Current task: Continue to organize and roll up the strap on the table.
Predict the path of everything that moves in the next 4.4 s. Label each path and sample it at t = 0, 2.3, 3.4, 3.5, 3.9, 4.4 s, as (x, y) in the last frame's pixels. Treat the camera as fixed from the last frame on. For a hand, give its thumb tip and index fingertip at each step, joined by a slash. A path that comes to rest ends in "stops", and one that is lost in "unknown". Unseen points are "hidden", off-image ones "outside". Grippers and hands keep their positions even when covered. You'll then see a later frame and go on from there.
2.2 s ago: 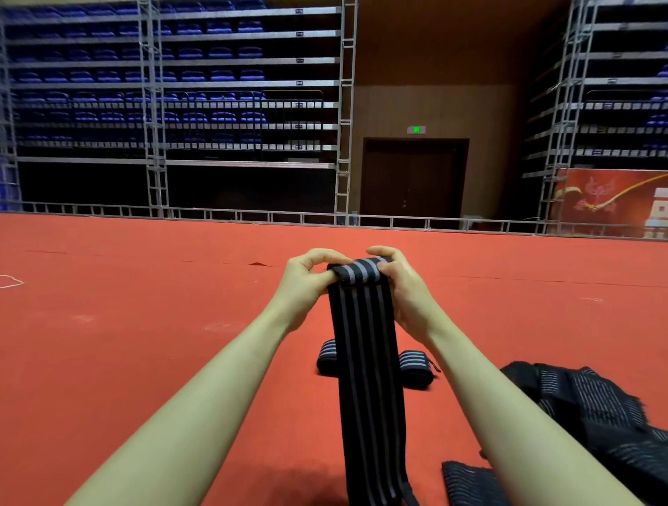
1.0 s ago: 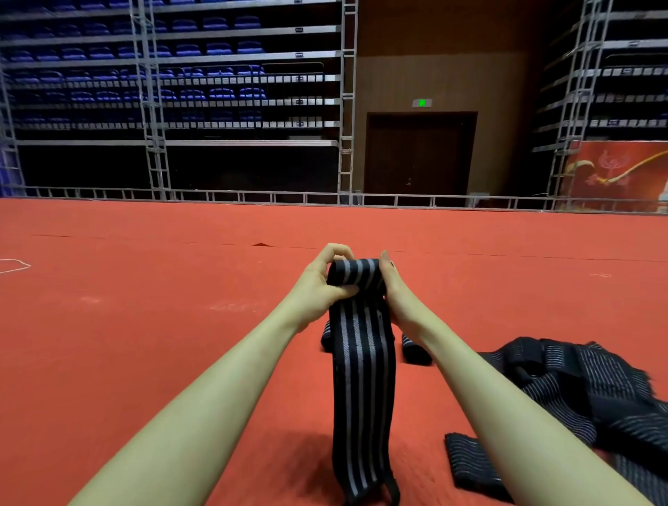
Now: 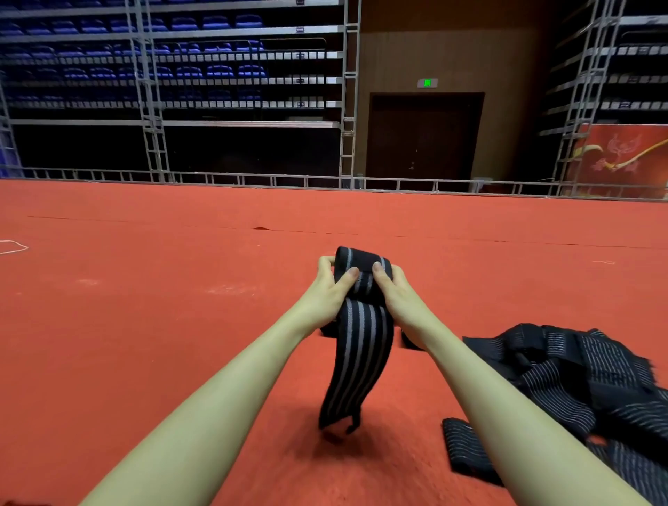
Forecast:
black wrap with wide grey stripes: (361, 318) (356, 396) (356, 402) (356, 398) (354, 403) (353, 405)
left hand: (356, 266)/(346, 262) (342, 394)/(342, 366) (344, 418)/(343, 373) (340, 413)/(341, 374) (324, 412)/(340, 388) (340, 396)/(327, 396)
right hand: (373, 262)/(372, 265) (360, 371)/(360, 360) (360, 419)/(364, 381) (362, 420)/(362, 379) (365, 382)/(367, 393) (359, 391)/(367, 389)

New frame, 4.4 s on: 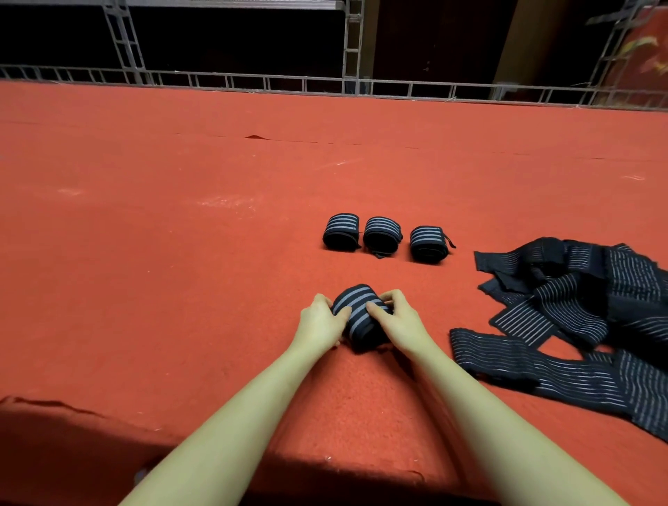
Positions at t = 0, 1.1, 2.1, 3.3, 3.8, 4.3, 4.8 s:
black wrap with wide grey stripes: (360, 315) (305, 230) stops
black pinstriped strap: (539, 373) (539, 373) (539, 373) (441, 350) (458, 354) (446, 352) (456, 351)
left hand: (347, 306)/(334, 307) (302, 226)/(292, 220) (359, 277)/(365, 269) (370, 302)/(369, 301) (362, 316)/(367, 310) (340, 308)/(347, 304) (358, 281)/(352, 294)
right hand: (367, 302)/(375, 300) (312, 225)/(314, 219) (400, 283)/(389, 276) (416, 318)/(423, 316) (390, 306)/(388, 289) (380, 319)/(385, 323) (387, 318)/(388, 311)

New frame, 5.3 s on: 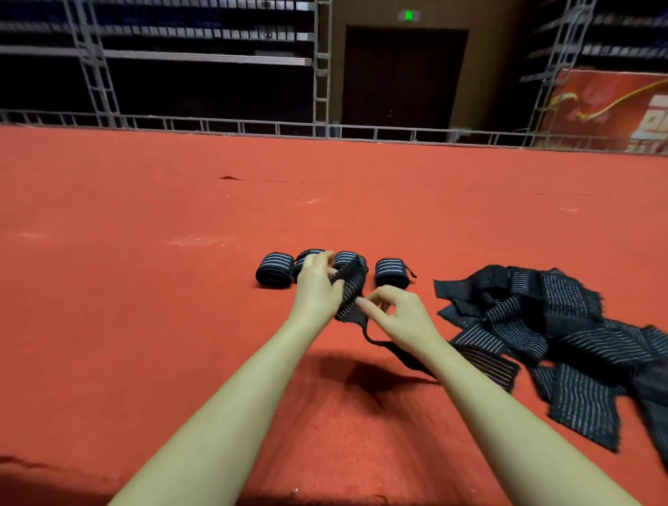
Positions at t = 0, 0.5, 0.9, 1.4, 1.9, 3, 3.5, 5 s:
black pinstriped strap: (402, 353) (384, 346) (381, 373) (382, 369) (386, 360) (376, 360) (377, 371) (401, 390)
black pinstriped strap: (480, 341) (480, 341) (480, 341) (492, 338) (462, 311) (392, 309) (388, 312) (419, 318)
left hand: (335, 281)/(335, 257) (340, 225)/(340, 218) (361, 278)/(357, 276) (373, 299)/(374, 298) (378, 280)/(378, 278) (356, 305)/(351, 313) (352, 314)/(343, 292) (427, 327)/(410, 314)
right hand: (357, 300)/(367, 309) (368, 289)/(368, 288) (387, 311)/(407, 335) (456, 341)/(460, 335) (419, 305)/(415, 307) (410, 311)/(401, 296) (423, 317)/(412, 311) (443, 303)/(444, 306)

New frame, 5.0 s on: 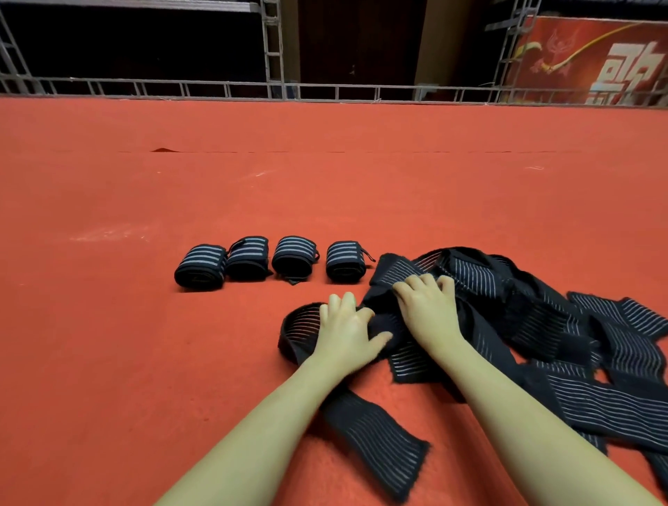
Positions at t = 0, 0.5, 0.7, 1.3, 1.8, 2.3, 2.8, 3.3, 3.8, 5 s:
black pinstriped strap: (355, 419) (361, 419) (354, 413) (312, 469) (282, 474) (278, 485) (239, 477) (204, 447) (158, 432) (207, 472)
black pinstriped strap: (378, 318) (328, 316) (374, 304) (330, 319) (296, 321) (279, 356) (259, 334) (210, 365) (174, 346) (293, 357)
tangled pile of black straps: (527, 329) (527, 329) (527, 329) (519, 352) (508, 366) (507, 377) (491, 358) (427, 348) (427, 348) (484, 357)
left hand: (386, 331)/(367, 315) (375, 338)/(373, 332) (355, 315)/(356, 312) (304, 313)/(295, 327) (256, 310)/(255, 316) (237, 323)/(260, 303) (184, 294)/(173, 297) (150, 327)/(141, 334) (137, 320)/(132, 331) (284, 404)/(275, 346)
right hand: (405, 297)/(406, 300) (401, 288)/(386, 276) (393, 289)/(376, 285) (381, 296)/(359, 268) (334, 315)/(314, 306) (297, 350)/(287, 332) (347, 306)/(329, 287) (255, 374)/(238, 347) (196, 336)/(195, 340) (333, 367)/(326, 349)

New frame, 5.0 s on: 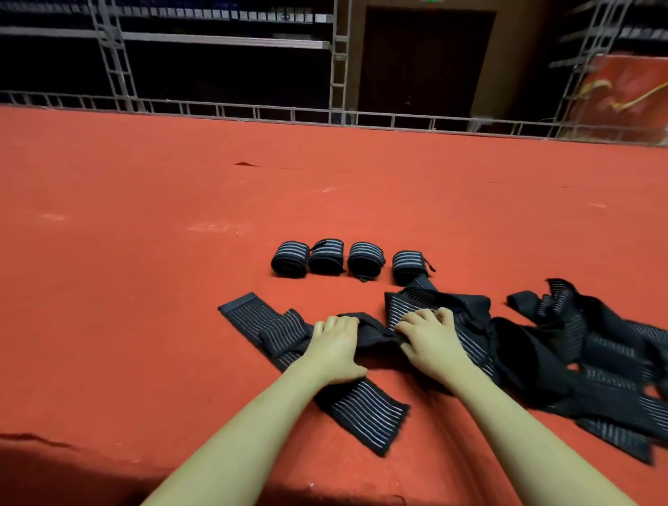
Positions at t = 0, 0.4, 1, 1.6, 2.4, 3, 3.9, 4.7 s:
black pinstriped strap: (371, 332) (409, 296) (376, 349) (371, 342) (422, 218) (407, 272) (374, 330) (386, 322)
tangled pile of black straps: (538, 355) (562, 355) (562, 355) (569, 346) (581, 346) (584, 352) (575, 348) (570, 348)
left hand: (364, 364)/(357, 321) (380, 287)/(397, 271) (399, 279)/(413, 278) (399, 277)/(404, 273) (406, 263)/(409, 260) (373, 263)/(389, 255) (394, 267)/(383, 273) (389, 296)/(384, 291)
right hand: (403, 344)/(397, 330) (429, 278)/(436, 300) (461, 265)/(462, 283) (422, 255)/(443, 266) (476, 197)/(466, 205) (449, 260)/(446, 231) (424, 268)/(405, 265) (460, 248)/(453, 255)

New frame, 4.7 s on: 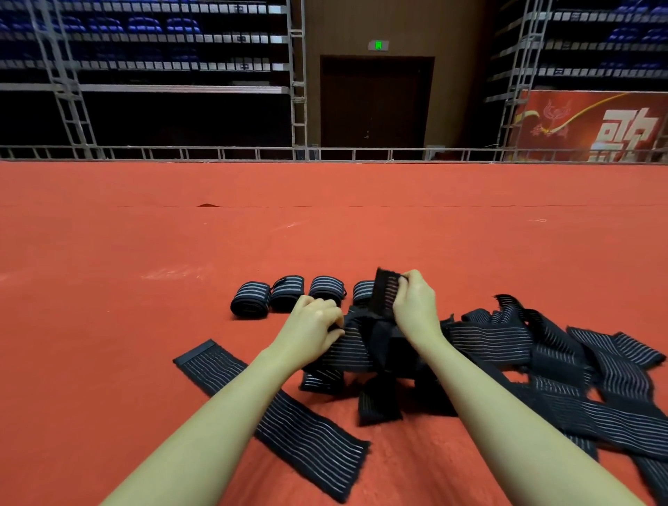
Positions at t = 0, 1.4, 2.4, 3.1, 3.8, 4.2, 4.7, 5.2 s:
black pinstriped strap: (277, 419) (277, 419) (277, 419) (277, 419) (243, 408) (233, 383) (282, 316) (298, 283)
black pinstriped strap: (334, 360) (331, 335) (331, 335) (331, 335) (331, 335) (331, 335) hidden hidden
black pinstriped strap: (386, 297) (342, 313) (304, 400) (267, 401) (248, 401) (243, 381) (292, 311) (308, 279)
tangled pile of black straps: (506, 365) (415, 356) stops
left hand: (342, 331)/(336, 326) (276, 215)/(268, 245) (276, 344)/(266, 311) (193, 344)/(197, 335) (180, 351)/(186, 343) (195, 306)/(194, 302) (260, 191)/(262, 184) (280, 133)/(280, 133)
right hand: (403, 277)/(399, 284) (348, 307)/(359, 308) (279, 330)/(274, 330) (243, 331)/(240, 340) (213, 347)/(212, 342) (241, 299)/(237, 295) (309, 189)/(308, 182) (322, 146)/(313, 138)

